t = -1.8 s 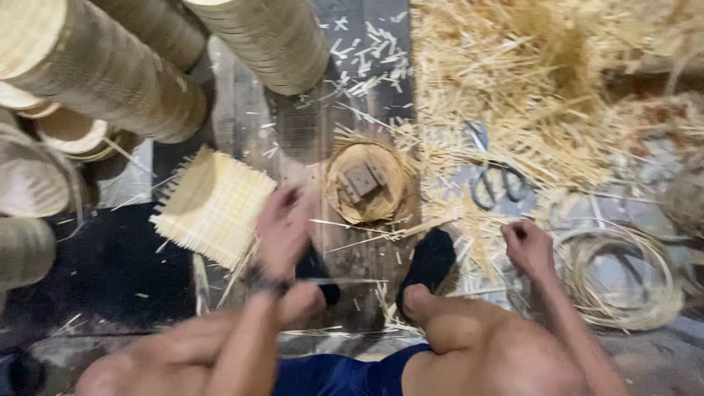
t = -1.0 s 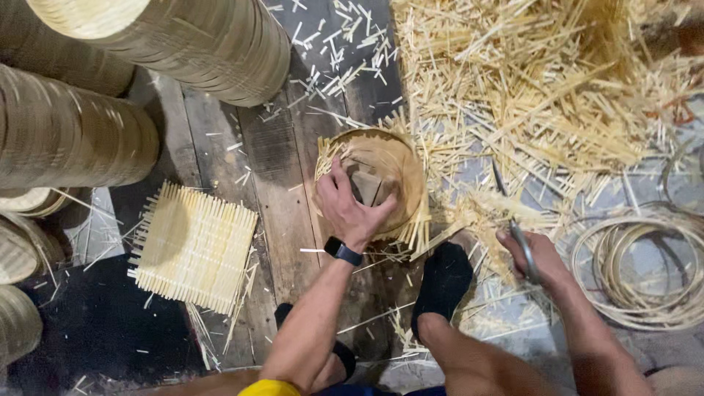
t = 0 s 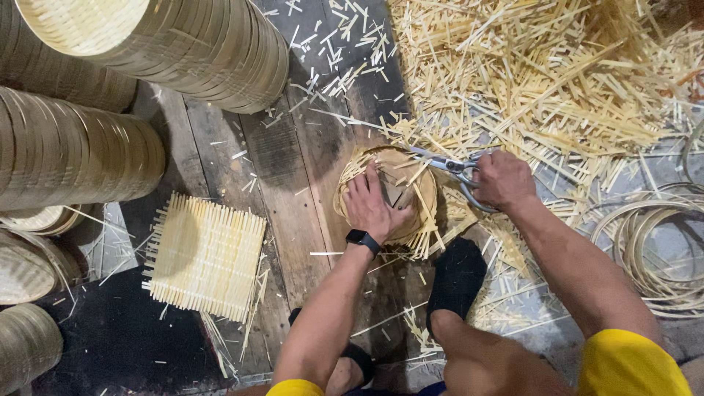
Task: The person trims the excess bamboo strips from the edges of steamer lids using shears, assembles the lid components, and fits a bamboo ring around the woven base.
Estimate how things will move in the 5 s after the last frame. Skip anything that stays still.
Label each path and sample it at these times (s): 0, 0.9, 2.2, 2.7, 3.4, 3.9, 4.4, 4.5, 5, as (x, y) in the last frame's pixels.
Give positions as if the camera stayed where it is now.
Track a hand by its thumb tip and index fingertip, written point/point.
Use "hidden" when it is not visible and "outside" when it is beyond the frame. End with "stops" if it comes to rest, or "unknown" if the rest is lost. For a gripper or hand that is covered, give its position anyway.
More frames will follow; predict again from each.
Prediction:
large metal shears: (453, 167) (433, 165) (430, 170) (439, 172) (422, 170) (434, 175) (425, 179) (422, 180) (438, 176)
round wooden mold with handle: (389, 195) (388, 199) (380, 203) (381, 206) (380, 206) (382, 209) stops
round woven bamboo lid: (388, 199) (388, 203) (379, 208) (381, 209) (380, 209) (382, 212) stops
left hand: (409, 209)/(368, 158) (417, 213)/(384, 173) (408, 209)/(378, 182) (403, 231)/(391, 191) (410, 216)/(374, 178) (408, 227)/(396, 185) (406, 216)/(405, 206) (408, 218)/(405, 210) (412, 235)/(407, 227)
right hand: (461, 178)/(482, 169) (449, 179)/(474, 169) (446, 181)/(469, 169) (455, 175)/(471, 172) (451, 179)/(468, 170) (454, 178)/(466, 171) (442, 187)/(464, 168) (442, 186)/(464, 170) (453, 184)/(468, 182)

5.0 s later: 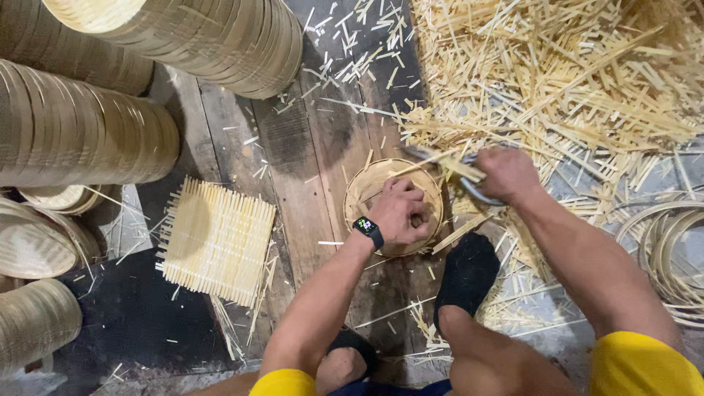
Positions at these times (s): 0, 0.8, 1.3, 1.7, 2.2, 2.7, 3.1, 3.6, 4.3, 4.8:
large metal shears: (456, 167) (532, 136) stops
round wooden mold with handle: (394, 205) (404, 219) (400, 215) (403, 217) (402, 200) (392, 202) (409, 190) (512, 174) (527, 184) (528, 185)
round woven bamboo lid: (394, 207) (404, 219) (400, 214) (404, 217) (402, 203) (391, 203) (406, 177) (365, 193) (385, 110) outside
left hand: (426, 227)/(421, 219) (403, 170)/(395, 166) (359, 204)/(353, 199) (360, 211)/(357, 213) (361, 214)/(367, 213) (368, 234)/(368, 232) (375, 203)/(376, 180) (317, 165)/(327, 182) (348, 174)/(365, 158) (114, 8)/(141, 24)
right hand: (471, 177)/(488, 174) (440, 201)/(448, 204) (434, 184)/(442, 180) (459, 187)/(461, 194) (445, 213)/(445, 219) (431, 217)/(444, 211) (405, 210)/(432, 180) (500, 191)/(563, 155) (503, 192)/(573, 161) (504, 193)/(574, 160)

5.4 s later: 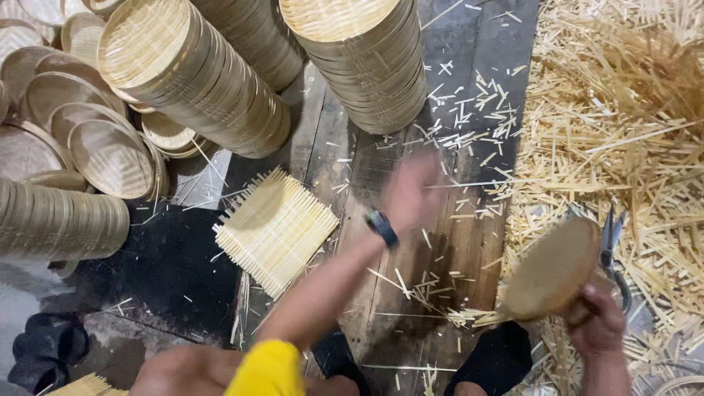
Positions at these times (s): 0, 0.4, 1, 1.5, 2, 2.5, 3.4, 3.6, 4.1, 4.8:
round wooden mold with handle: (553, 271) (444, 245) (444, 246) (444, 246) (444, 246) hidden hidden hidden hidden hidden
woven bamboo mat: (276, 231) (276, 231) (279, 221) (277, 219) (376, 199) (449, 251) (458, 254) stops
left hand: (434, 180)/(445, 161) (400, 219)/(398, 210) (306, 257)/(287, 237) (295, 253)/(291, 246) (344, 242)/(353, 236) (407, 260)/(389, 245) (386, 232)/(366, 212) (367, 227)/(347, 211) (394, 228)/(378, 207) (499, 231)/(507, 290)
right hand: (597, 282)/(586, 260) (478, 261)/(477, 260) (492, 291)/(486, 293) (497, 293)/(489, 292) (520, 290)/(507, 288) (501, 278)/(507, 278) (640, 336)/(671, 338) outside outside (499, 300)/(518, 291)

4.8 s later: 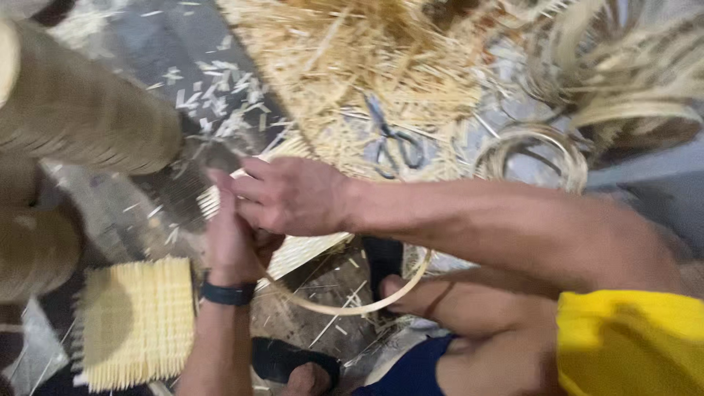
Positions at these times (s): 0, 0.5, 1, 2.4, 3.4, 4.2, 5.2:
woven bamboo mat: (288, 240) (288, 240) (288, 240) (288, 240) (258, 208) (272, 222) (279, 215)
bamboo ring: (341, 253) (232, 204) (262, 241) (278, 218) (267, 212) (277, 221) (278, 213)
left hand: (210, 172)/(258, 208) (149, 232)/(181, 226) (186, 221)/(193, 241) (238, 241)/(232, 239) (240, 195)/(233, 187) (245, 178)/(252, 187) (284, 257)/(274, 247)
right hand: (258, 220)/(262, 202) (275, 161)/(273, 171) (290, 176)/(287, 199) (309, 192)/(313, 186) (269, 266)/(255, 226) (258, 172)/(281, 185) (396, 168)/(413, 149)

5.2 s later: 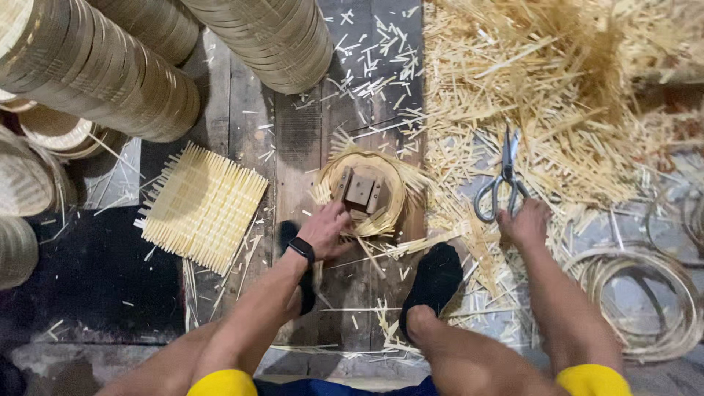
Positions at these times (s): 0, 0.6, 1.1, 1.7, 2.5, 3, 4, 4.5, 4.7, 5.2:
large metal shears: (506, 174) (492, 209) (432, 191) (438, 185) (434, 184) (431, 188) (435, 187) (429, 184) (433, 187) (420, 185)
round wooden mold with handle: (364, 191) (368, 196) (379, 203) (383, 207) (382, 208) stops
woven bamboo mat: (367, 196) (366, 201) (379, 207) stops
bamboo ring: (366, 192) (365, 198) (378, 204) (383, 206) (382, 207) stops
left hand: (350, 234)/(347, 220) (384, 215)/(354, 165) (402, 219)/(381, 168) (386, 230)/(400, 181) (409, 213)/(389, 191) (392, 234)/(393, 199) (399, 222)/(362, 186) (391, 237)/(378, 180) (401, 212)/(365, 178) (400, 224)/(385, 181)
right hand: (498, 208)/(527, 199) (479, 232)/(489, 233) (439, 207)/(462, 194) (446, 197)/(467, 195) (450, 195)/(465, 189) (450, 196)/(461, 190) (439, 203)/(463, 197) (447, 195)/(463, 193) (442, 199)/(461, 193) (438, 199)/(457, 185)

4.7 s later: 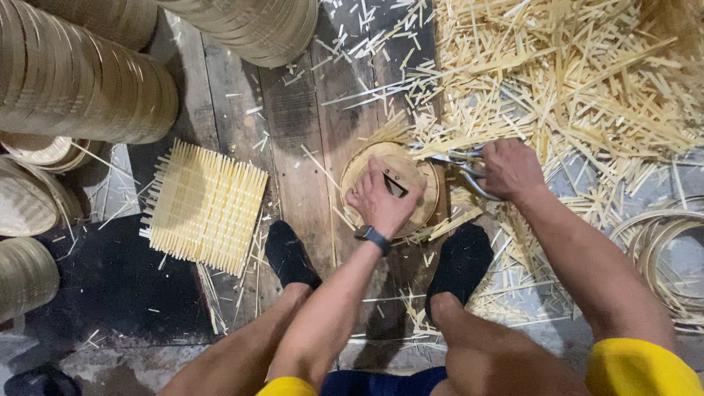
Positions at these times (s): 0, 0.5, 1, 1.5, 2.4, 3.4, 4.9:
large metal shears: (456, 157) (442, 156) (458, 154) (530, 128) stops
round wooden mold with handle: (389, 187) (392, 190) (393, 194) (389, 199) (415, 204) (402, 172) (525, 188)
woven bamboo mat: (389, 190) (392, 192) (393, 196) (390, 198) (412, 204) (389, 153) (345, 167)
bamboo ring: (389, 188) (392, 191) (393, 195) (390, 198) (412, 204) (391, 154) (345, 167)
left hand: (420, 192)/(376, 155) (419, 207)/(400, 158) (405, 229)/(420, 182) (382, 152)/(378, 150) (365, 201)/(356, 204) (376, 207)/(372, 183) (396, 183)/(386, 164)
right hand: (467, 170)/(490, 161) (463, 171)/(486, 152) (470, 168)/(485, 160) (456, 180)/(461, 175) (454, 208)/(453, 214) (435, 192)/(439, 185) (503, 192)/(563, 170)

